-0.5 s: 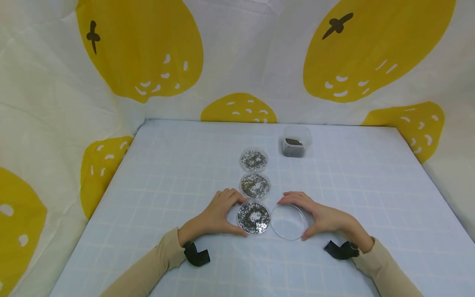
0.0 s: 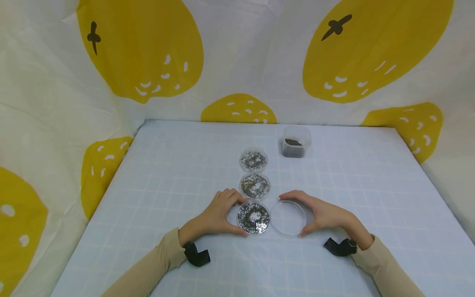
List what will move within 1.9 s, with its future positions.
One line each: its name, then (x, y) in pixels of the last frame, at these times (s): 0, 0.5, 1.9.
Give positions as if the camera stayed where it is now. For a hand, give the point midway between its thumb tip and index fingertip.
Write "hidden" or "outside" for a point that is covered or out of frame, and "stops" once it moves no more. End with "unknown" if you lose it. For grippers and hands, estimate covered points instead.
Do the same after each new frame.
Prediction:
clear petri dish lid: (288, 218) (288, 215) (255, 215)
right hand: (291, 218) (288, 214) (252, 213)

